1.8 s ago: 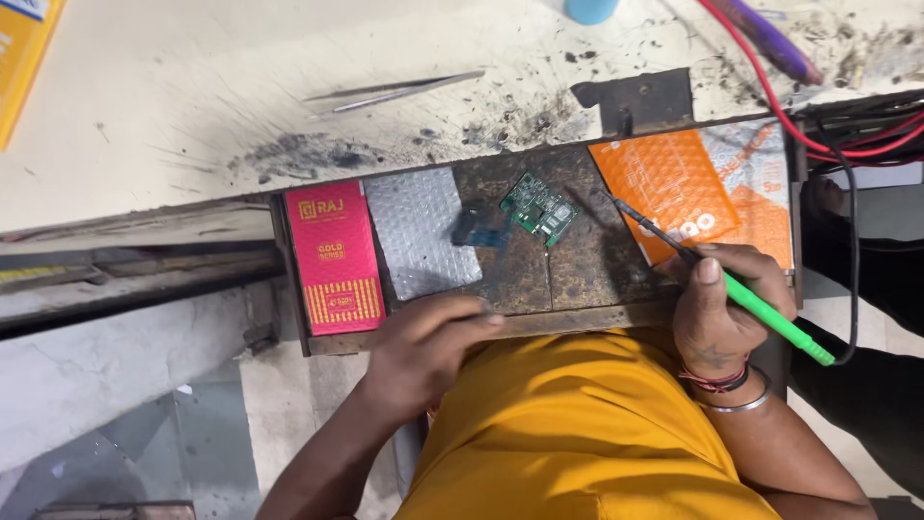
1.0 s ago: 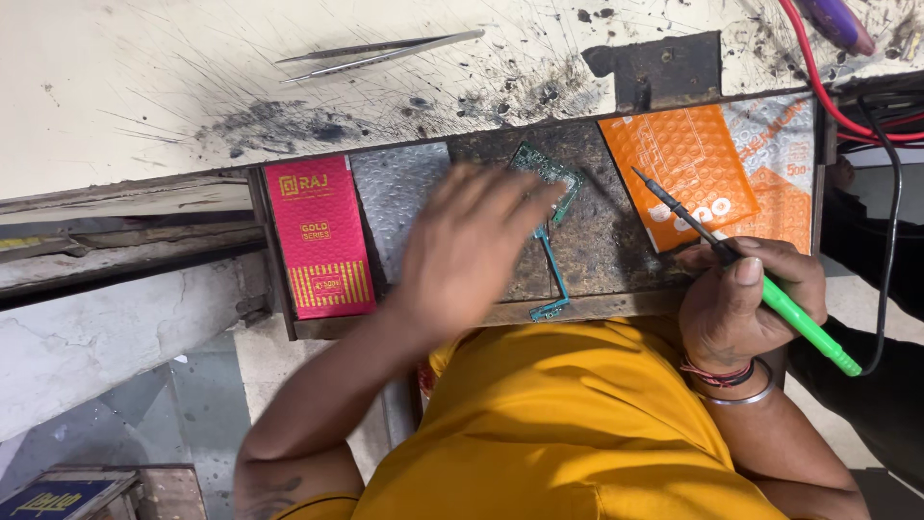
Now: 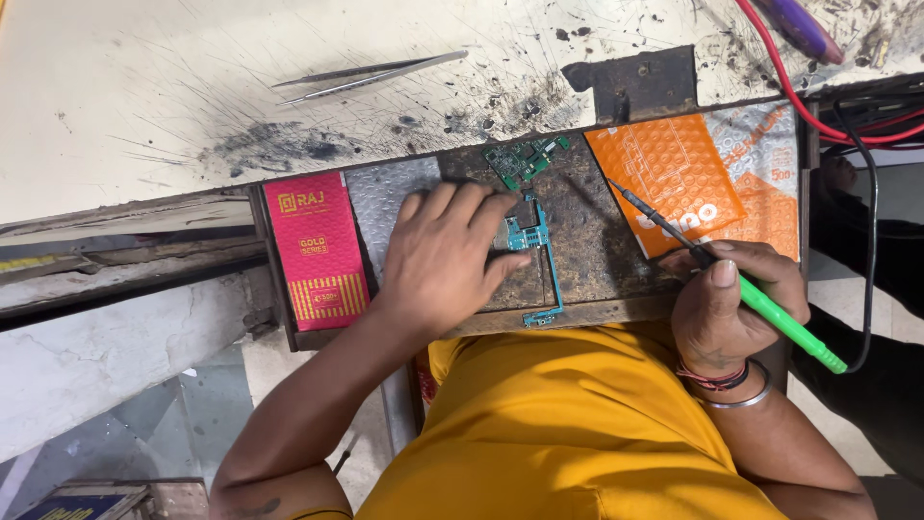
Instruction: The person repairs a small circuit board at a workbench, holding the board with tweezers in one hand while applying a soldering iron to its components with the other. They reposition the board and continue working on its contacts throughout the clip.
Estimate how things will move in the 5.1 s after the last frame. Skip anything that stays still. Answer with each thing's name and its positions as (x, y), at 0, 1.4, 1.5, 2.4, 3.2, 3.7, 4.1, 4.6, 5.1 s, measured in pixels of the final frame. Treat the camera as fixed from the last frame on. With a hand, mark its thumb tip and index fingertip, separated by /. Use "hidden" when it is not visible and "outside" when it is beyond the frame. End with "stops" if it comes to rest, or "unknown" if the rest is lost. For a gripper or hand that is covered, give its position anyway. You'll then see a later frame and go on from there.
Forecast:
green soldering iron: (739, 285) (736, 285) (740, 288) (678, 289) (687, 292) (686, 296) (677, 313) stops
metal tweezers: (375, 74) (360, 204) (359, 214) (471, 229) (485, 248) (480, 245) (474, 238) stops
blue circuit board with long arm: (527, 235) (497, 245) (497, 245) (510, 247) (514, 246) (520, 237) stops
left hand: (526, 260)/(502, 200) (372, 126)/(368, 116) (388, 191)/(377, 179) (489, 244)/(482, 225) (505, 267)/(489, 258) (497, 257)/(480, 254) (499, 256)/(486, 241) stops
right hand: (728, 267)/(729, 247) (721, 267)/(717, 249) (724, 269)/(723, 254) (642, 273)/(657, 263) (660, 273)/(668, 266) (653, 275)/(664, 272) (637, 295)/(651, 287) stops

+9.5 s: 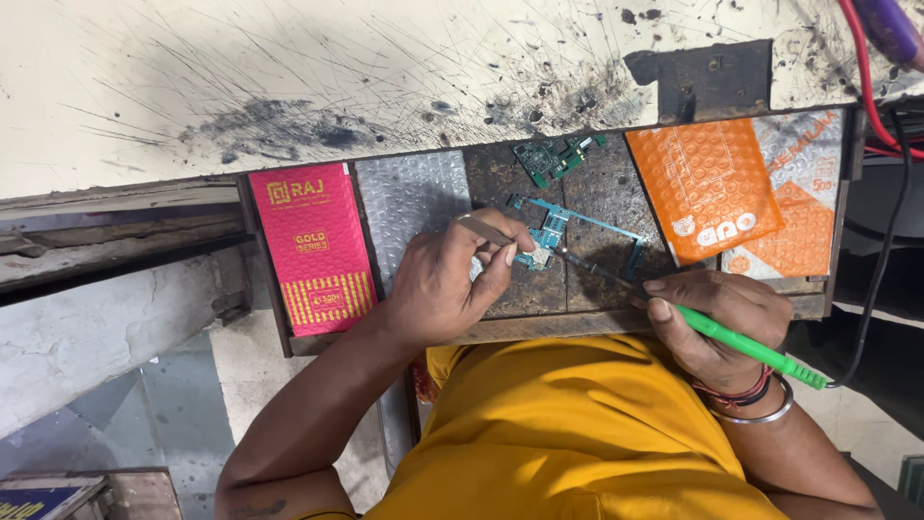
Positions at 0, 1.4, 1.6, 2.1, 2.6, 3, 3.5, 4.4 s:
right hand: (652, 293)/(665, 291) (652, 284)/(663, 276) stops

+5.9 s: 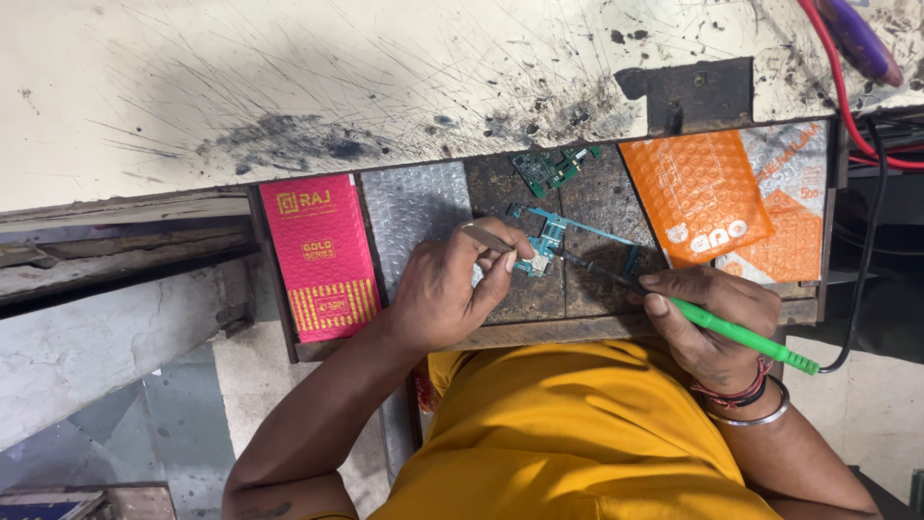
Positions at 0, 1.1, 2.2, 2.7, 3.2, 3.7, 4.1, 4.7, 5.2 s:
right hand: (649, 288)/(659, 281) (653, 286)/(663, 279) (666, 286)/(677, 288) stops

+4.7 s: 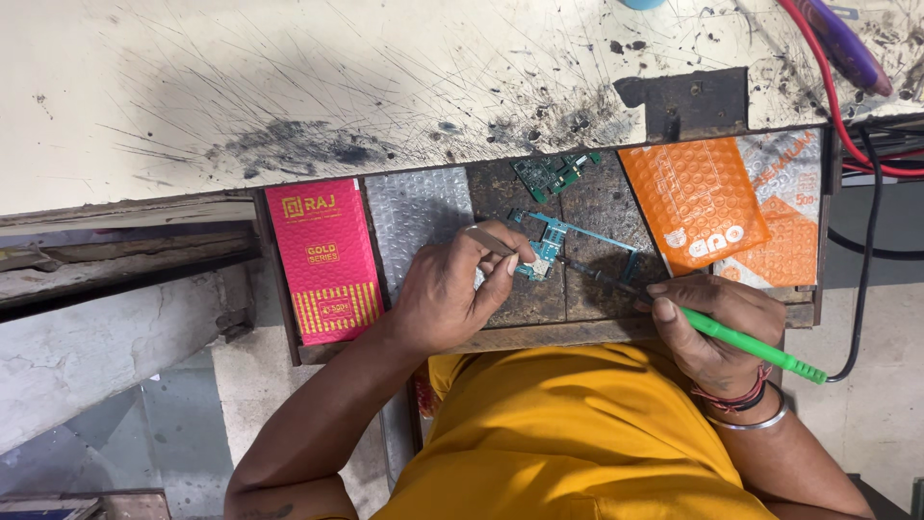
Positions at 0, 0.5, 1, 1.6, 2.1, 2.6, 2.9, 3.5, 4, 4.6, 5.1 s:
green soldering iron: (693, 318) (692, 318) (704, 299) (686, 257) (674, 252) (691, 289) (695, 288) (686, 247) (658, 254) (657, 256) (673, 260)
metal tweezers: (495, 243) (495, 243) (488, 228) (474, 197) (477, 216) (462, 245) (475, 242) (480, 214) (462, 225) (433, 212) (432, 214)
blue circuit board with long arm: (546, 250) (546, 250) (538, 245) (529, 230) (531, 238) (526, 251) (529, 246) (530, 237) (521, 236) (506, 230) (510, 229)
left hand: (516, 261)/(503, 243) (515, 262)/(504, 244) (504, 248)/(498, 232) (494, 219)/(488, 202) (500, 235)/(493, 220) (489, 264)/(483, 247) (495, 256)/(488, 242) (501, 234)/(484, 225) (485, 241)/(479, 228) (461, 221)/(453, 208) (465, 227)/(453, 212)
right hand: (660, 291)/(670, 293) (658, 291)/(669, 294) (667, 272)/(669, 269) (656, 239)/(653, 227) (655, 247)/(666, 235) (669, 275)/(672, 269) (671, 275)/(678, 265) (691, 236)/(681, 212) (662, 229)/(647, 210) (645, 252)/(633, 237) (662, 255)/(647, 241)

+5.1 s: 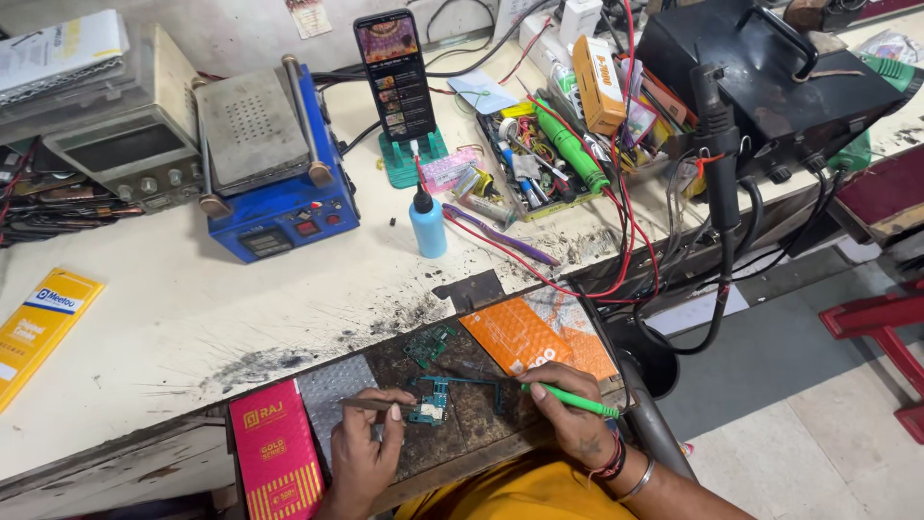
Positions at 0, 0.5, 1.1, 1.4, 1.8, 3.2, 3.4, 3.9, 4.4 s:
green soldering iron: (546, 389) (546, 390) (546, 394) (539, 398) (544, 403) (556, 418) stops
metal tweezers: (370, 404) (388, 402) (396, 402) (396, 404) (396, 403) (406, 418) stops
left hand: (396, 409)/(385, 399) (409, 409)/(397, 399) (414, 408)/(401, 402) (415, 410)/(403, 402) (416, 410)/(403, 402) (426, 421)/(411, 412) stops
right hand: (535, 387)/(526, 381) (539, 388)/(531, 384) (537, 392)/(531, 383) (526, 403)/(524, 388) (533, 402)/(531, 392) (538, 410)/(538, 407) stops

